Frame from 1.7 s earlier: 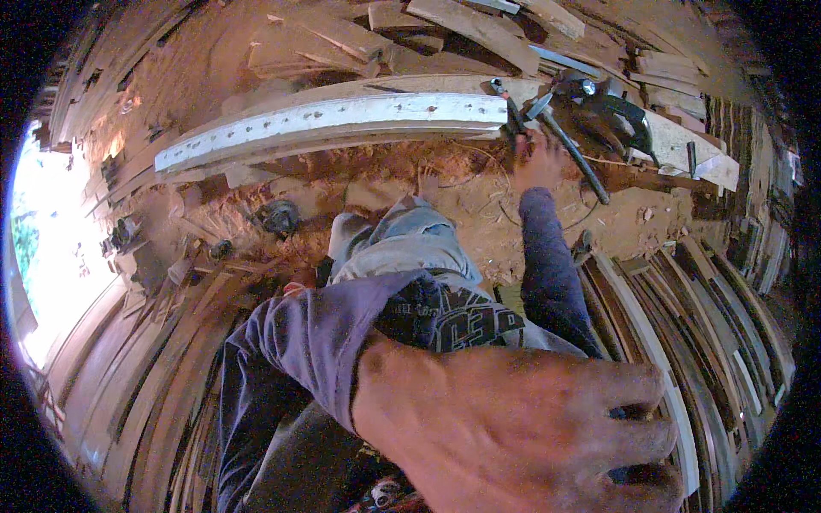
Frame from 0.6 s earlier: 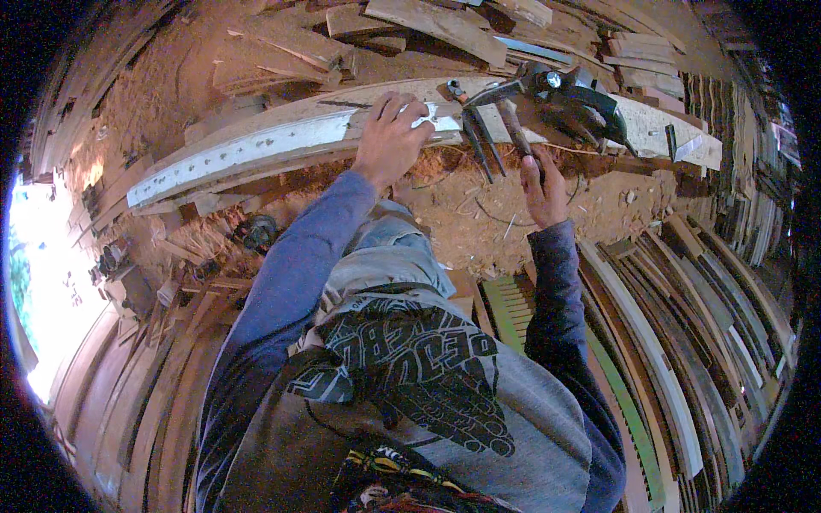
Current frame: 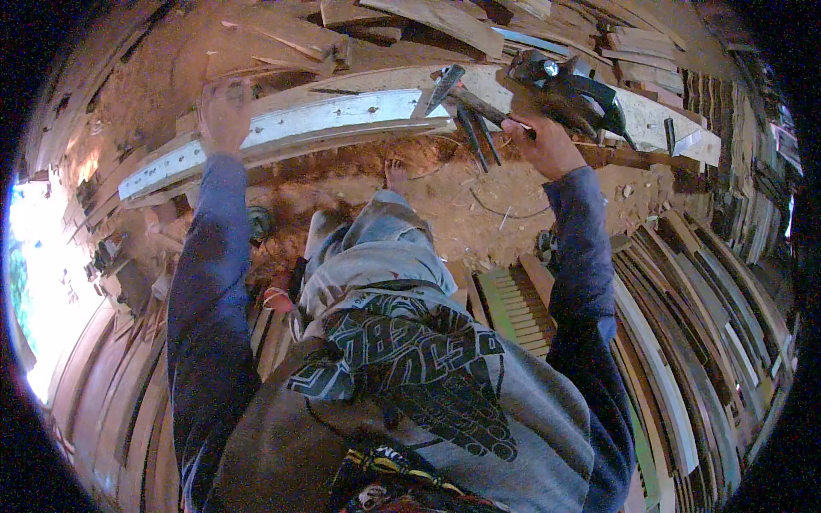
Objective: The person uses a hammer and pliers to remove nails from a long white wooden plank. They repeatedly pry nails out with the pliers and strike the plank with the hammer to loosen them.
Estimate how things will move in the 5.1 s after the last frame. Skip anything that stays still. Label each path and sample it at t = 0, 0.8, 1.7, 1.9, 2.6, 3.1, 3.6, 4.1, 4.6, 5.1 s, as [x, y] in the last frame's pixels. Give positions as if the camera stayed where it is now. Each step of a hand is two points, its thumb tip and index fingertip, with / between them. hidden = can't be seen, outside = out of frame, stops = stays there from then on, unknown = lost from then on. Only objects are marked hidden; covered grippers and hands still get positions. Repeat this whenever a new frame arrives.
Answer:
hammer: [477, 106] [481, 100] [421, 101] [476, 98] [364, 101] [431, 101] [400, 102] [333, 114] [305, 106] [293, 112]
left hand: [250, 87]/[237, 85] [256, 87]/[243, 88] [253, 90]/[243, 89] [260, 88]/[250, 90] [262, 86]/[253, 90] [264, 82]/[256, 83] [141, 158]/[123, 169] [145, 175]/[130, 178] [143, 177]/[127, 181] [143, 175]/[134, 175]
right hand: [506, 126]/[511, 123] [512, 116]/[522, 107] [457, 115]/[464, 108] [493, 113]/[500, 105] [397, 111]/[416, 101] [450, 113]/[461, 105] [413, 117]/[433, 110] [342, 129]/[368, 116] [319, 123]/[349, 106] [300, 127]/[328, 108]

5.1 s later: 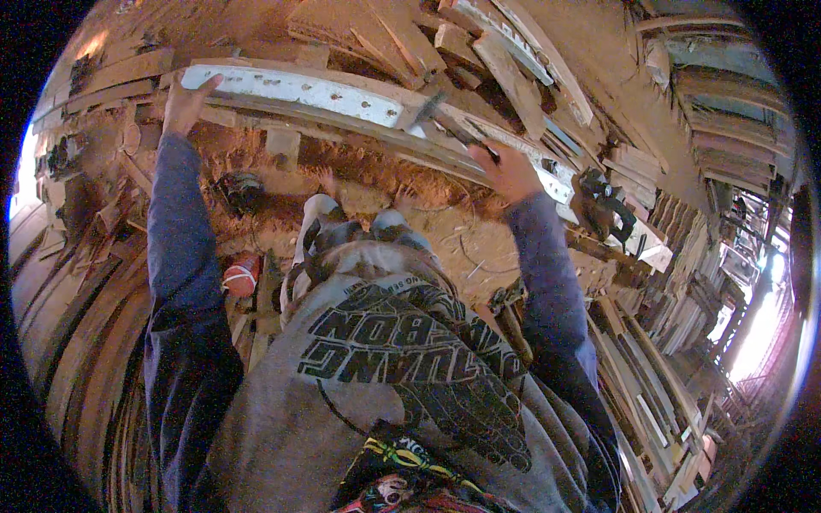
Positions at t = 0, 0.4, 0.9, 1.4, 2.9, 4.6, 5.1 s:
hammer: [454, 130] [517, 170] [438, 159] [443, 178] [502, 206] [565, 176] [554, 129]
large steel nail: [477, 130] [477, 130] [477, 130] [477, 130] [477, 130] [460, 107] [467, 113]
left hand: [217, 76]/[196, 70] [212, 80]/[187, 72] [200, 86]/[182, 78] [196, 88]/[175, 78] [205, 80]/[183, 70] [446, 123]/[450, 111] [449, 123]/[456, 113]
right hand: [476, 154]/[485, 147] [522, 194]/[527, 191] [455, 193]/[465, 188] [445, 212]/[446, 214] [487, 220]/[488, 214] [554, 208]/[550, 197] [540, 176]/[553, 157]

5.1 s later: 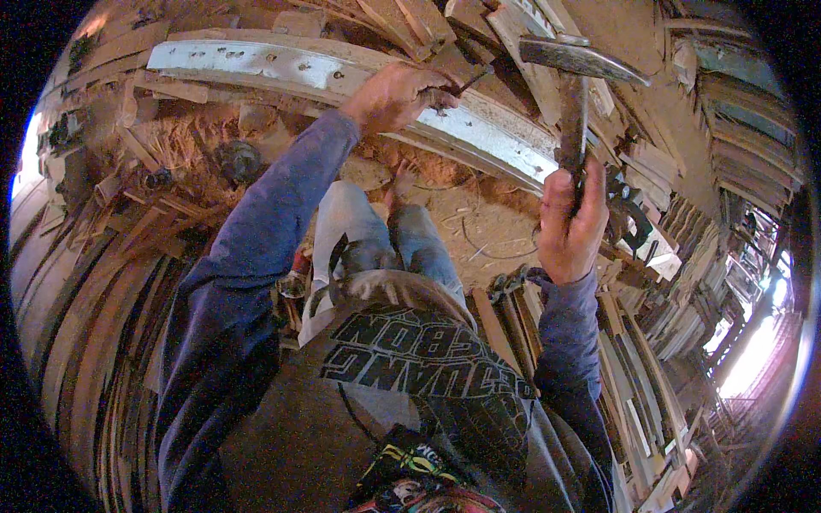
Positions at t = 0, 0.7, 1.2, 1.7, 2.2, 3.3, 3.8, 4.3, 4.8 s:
hammer: [573, 115] [535, 109] [682, 130] [575, 112] [560, 130] [577, 142] [594, 197] [584, 189] [584, 187]
large steel nail: [464, 87] [453, 97] [462, 94] [466, 94] [461, 83] [423, 45] [425, 117] [427, 97] [442, 113]
left hand: [444, 98]/[454, 86] [433, 101]/[451, 95] [443, 105]/[454, 98] [449, 111]/[450, 102] [467, 83]/[466, 83] [444, 39]/[433, 42] [426, 122]/[430, 116] [427, 105]/[432, 95] [436, 124]/[429, 109]
right hand: [551, 174]/[569, 150] [546, 175]/[563, 147] [592, 169]/[602, 144] [565, 171]/[572, 156] [541, 144]/[538, 141] [560, 158]/[548, 148] [579, 213]/[586, 212] [570, 208]/[587, 203] [549, 208]/[567, 197]

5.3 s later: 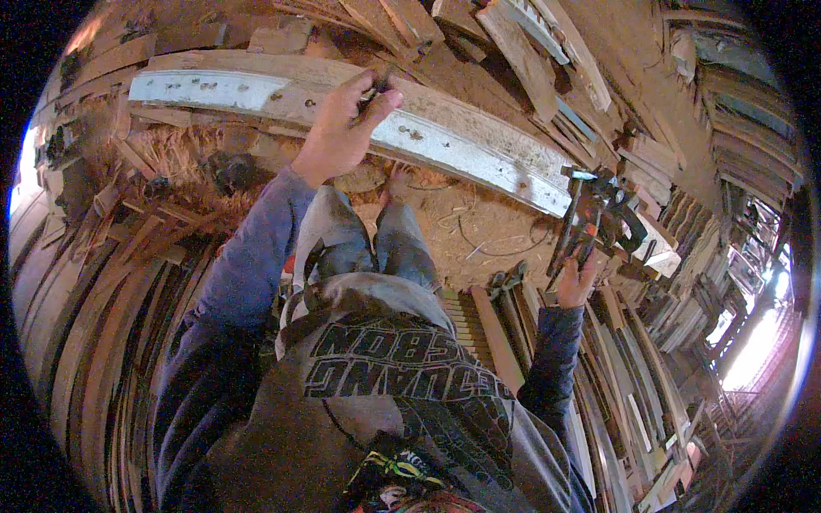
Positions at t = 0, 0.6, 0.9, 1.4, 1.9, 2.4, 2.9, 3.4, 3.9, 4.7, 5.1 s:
hammer: [571, 215] [571, 215] [571, 215] [571, 215] [592, 201] [613, 226] [637, 287] [571, 252] [317, 135] [114, 77] [55, 106]
pliers with orange-trimmed handles: [591, 223] [489, 220] [581, 218] [552, 172] stops
large steel nail: [378, 87] [331, 54] [299, 144] [459, 474] [473, 476] [515, 476] [484, 464] [477, 470] [325, 444] [128, 345] hidden
left hand: [399, 99]/[393, 94] [371, 50]/[366, 35] [328, 133]/[299, 86] outside outside outside outside outside outside unknown
right hand: [567, 258]/[578, 238] [485, 261]/[487, 236] [550, 247]/[567, 230] [547, 202]/[562, 192] [544, 210]/[561, 201] [569, 229]/[577, 224] [566, 254]/[573, 239] [500, 217]/[499, 194] [437, 192]/[444, 168] [367, 181]/[380, 157] [333, 170]/[346, 146]

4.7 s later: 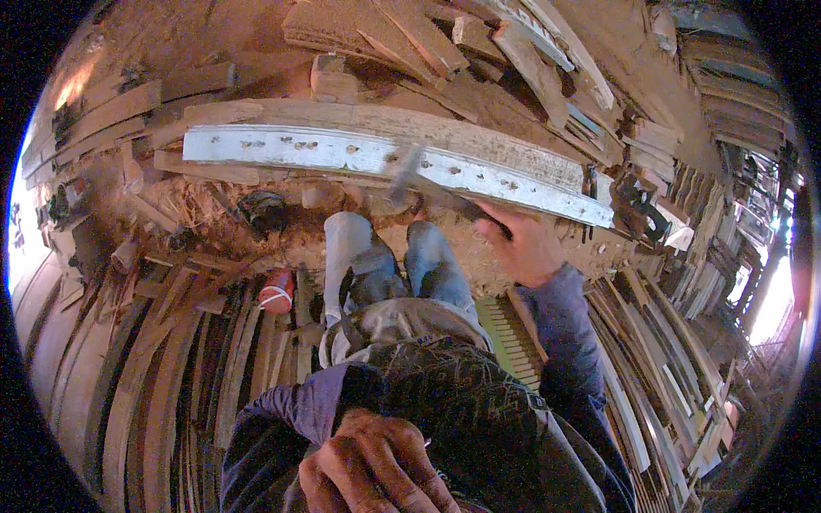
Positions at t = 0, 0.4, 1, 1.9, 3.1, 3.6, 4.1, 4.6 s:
hammer: [443, 195] [213, 210] [169, 216] [104, 222] [131, 177] [72, 208] [58, 260] [46, 285]
large steel nail: [427, 444] hidden hidden hidden hidden hidden [232, 286] [201, 451]
left hand: outside outside outside [173, 502]/outside [146, 465]/[158, 507] [165, 334]/[173, 334] [213, 262]/[243, 219] outside
right hand: [482, 230]/[482, 206] [454, 225]/[455, 199] [469, 233]/[476, 211] [354, 208]/[365, 182] [326, 211]/[335, 186] [400, 225]/[411, 203] [396, 223]/[407, 199] [366, 207]/[380, 179]

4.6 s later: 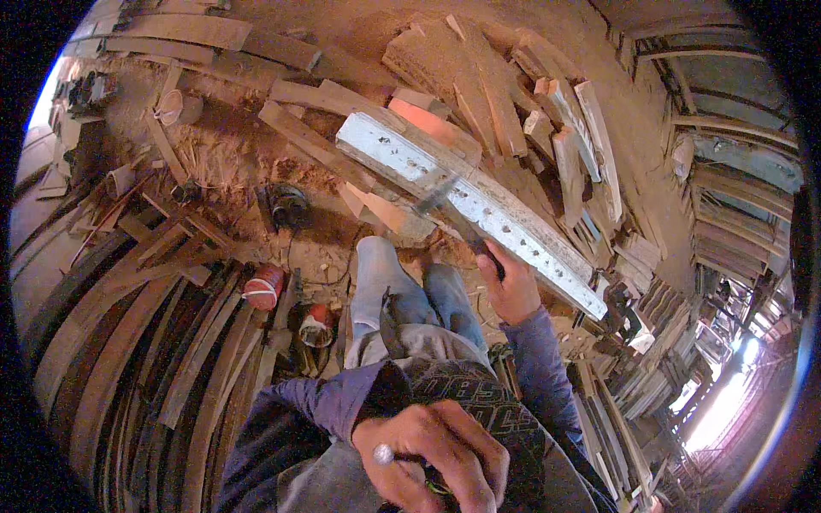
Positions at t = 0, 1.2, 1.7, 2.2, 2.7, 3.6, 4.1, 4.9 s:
hammer: [462, 224] [411, 177] [443, 215] [468, 232] [433, 203] [594, 305] [582, 294] [591, 299]
long white wooden plank: [477, 208] [477, 208] [477, 208] [477, 208] [477, 208] [500, 237] [492, 243] [514, 231]
large steel nail: [387, 455] [411, 467] [411, 477] [441, 500] outside [514, 228] [511, 226] [536, 214]
left hand: outside outside outside outside outside [502, 253]/[517, 220] [498, 256]/[508, 221] [509, 258]/[543, 212]
right hand: [480, 258]/[487, 239] [440, 213]/[451, 198] [466, 247]/[473, 228] [486, 267]/[491, 251] [454, 242]/[454, 226] [576, 315]/[580, 317] [570, 308]/[578, 309] [580, 311]/[587, 314]

